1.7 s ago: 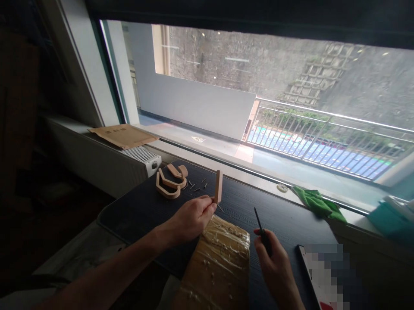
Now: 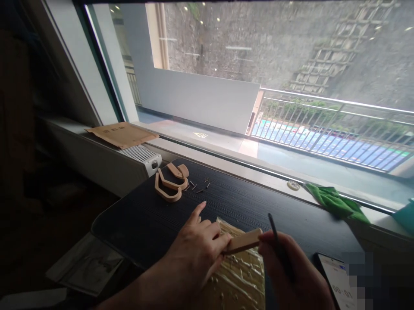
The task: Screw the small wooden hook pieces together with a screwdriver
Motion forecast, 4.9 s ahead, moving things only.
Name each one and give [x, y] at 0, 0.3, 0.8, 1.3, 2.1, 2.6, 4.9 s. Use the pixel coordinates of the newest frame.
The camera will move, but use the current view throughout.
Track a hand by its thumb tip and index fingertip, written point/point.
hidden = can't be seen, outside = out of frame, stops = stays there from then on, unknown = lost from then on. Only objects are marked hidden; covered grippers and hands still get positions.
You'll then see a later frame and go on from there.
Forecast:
wooden hook with two holes: [235, 245] [237, 253] [230, 252] [218, 244] [205, 219] [199, 225] [199, 225]
black screwdriver: [279, 244] [260, 252] [268, 249] [237, 252] [285, 247] [307, 270] [279, 249]
tape-wrapped brown block: [236, 274] [236, 274] [236, 274] [236, 274] [236, 274] [236, 275] [240, 284]
left hand: [223, 251]/[233, 244] [227, 259]/[244, 246] [217, 250]/[223, 216] [214, 252]/[219, 217] [194, 218]/[187, 199] [207, 269]/[212, 239] unknown
right hand: [262, 245]/[256, 242] [250, 252]/[250, 254] [258, 252]/[249, 243] [227, 254]/[223, 256] [275, 249]/[271, 247] [291, 268]/[287, 261] [268, 248]/[259, 246]

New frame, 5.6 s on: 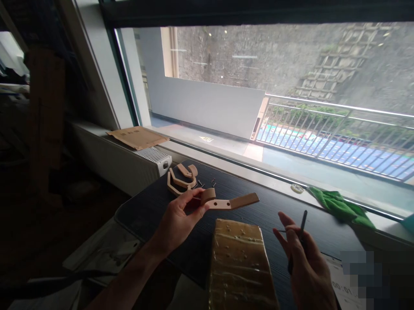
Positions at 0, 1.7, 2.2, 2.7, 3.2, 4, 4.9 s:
wooden hook with two holes: [227, 204] [242, 229] [238, 220] [237, 224] [238, 224] [239, 226] [254, 229]
black screwdriver: [300, 233] hidden [285, 217] [281, 222] [278, 221] [281, 223] [301, 221]
small metal screw: [282, 231] hidden [268, 215] [264, 220] hidden hidden hidden
left hand: [210, 206]/[208, 193] [218, 226]/[221, 214] [215, 215]/[217, 203] [216, 219]/[217, 206] [217, 220]/[219, 209] [219, 220]/[221, 210] [234, 226]/[235, 215]

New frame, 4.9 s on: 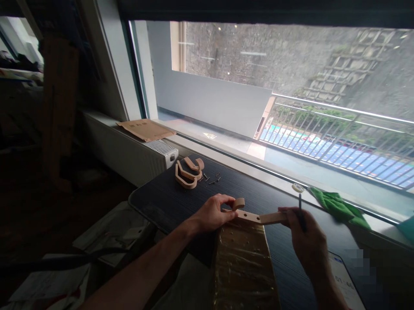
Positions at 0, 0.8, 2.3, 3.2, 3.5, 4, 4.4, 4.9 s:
wooden hook with two holes: [257, 219] [245, 212] [239, 216] [237, 217] [236, 216] [237, 216] [237, 216] [232, 212]
black screwdriver: [301, 214] [289, 209] [255, 201] [244, 214] stops
left hand: [239, 215]/[240, 205] [228, 206]/[230, 200] [224, 211]/[229, 207] [225, 215]/[227, 205] [224, 215]/[227, 205] [223, 215]/[226, 203] [218, 217]/[219, 201] [250, 256]/[256, 224]
right hand: [289, 213]/[284, 210] [279, 208]/[274, 205] [251, 205]/[248, 206] [244, 216]/[244, 222] [244, 216]/[244, 223] [244, 216]/[245, 224] stops

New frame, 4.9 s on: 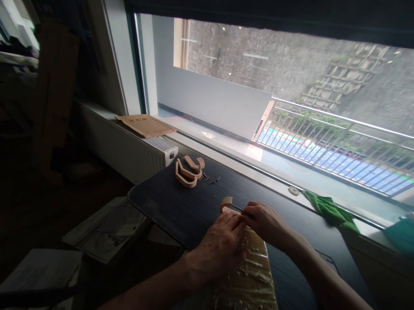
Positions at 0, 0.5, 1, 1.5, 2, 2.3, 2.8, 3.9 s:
wooden hook with two holes: [233, 212] [232, 212] [234, 213] [233, 212] [234, 212] [236, 213] [232, 208] [248, 217]
black screwdriver: [244, 212] [244, 213] [249, 210] [248, 207] [248, 206] [249, 205] [248, 204] [260, 209]
left hand: [250, 255]/[256, 225] [256, 259]/[252, 221] [257, 261]/[252, 223] [256, 260]/[254, 223] [252, 261]/[250, 222] [241, 266]/[244, 224] [255, 250]/[252, 220] [261, 253]/[250, 217]
right hand: [243, 216]/[246, 225] [247, 218]/[248, 227] [249, 214]/[249, 221] [246, 214]/[250, 220] [247, 212]/[252, 220] [247, 210]/[253, 219] [248, 212]/[248, 217] [267, 211]/[261, 214]

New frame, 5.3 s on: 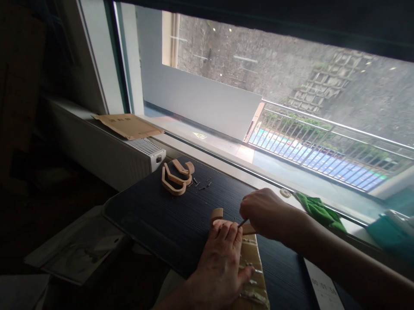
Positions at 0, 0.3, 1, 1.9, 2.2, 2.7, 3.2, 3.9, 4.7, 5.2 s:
black screwdriver: [246, 220] [244, 221] [244, 221] [246, 218] [247, 215] [247, 215] [250, 218] [268, 220] [280, 232] hidden
left hand: [255, 269]/[244, 229] [256, 268]/[245, 231] [256, 267]/[244, 231] [253, 266]/[244, 228] [253, 267]/[244, 227] [252, 267]/[245, 229] [254, 268]/[245, 228] [212, 226]/[213, 204] [214, 222]/[218, 210] unknown
right hand: [255, 218]/[250, 224] [253, 217]/[252, 223] [251, 217]/[253, 224] [247, 213]/[250, 217] [254, 213]/[247, 219] [254, 212]/[247, 218] [253, 214]/[258, 221] [262, 224]/[256, 221] [262, 230]/[261, 234] unknown

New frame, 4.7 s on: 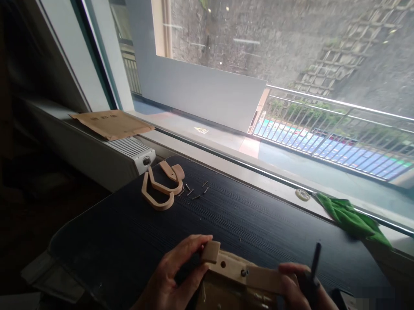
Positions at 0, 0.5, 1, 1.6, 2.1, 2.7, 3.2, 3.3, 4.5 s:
wooden hook with two holes: [241, 271] hidden hidden [255, 279] [254, 277] stops
black screwdriver: [312, 277] hidden hidden [298, 265] [312, 266] [276, 273] [274, 270] [274, 271] [268, 267]

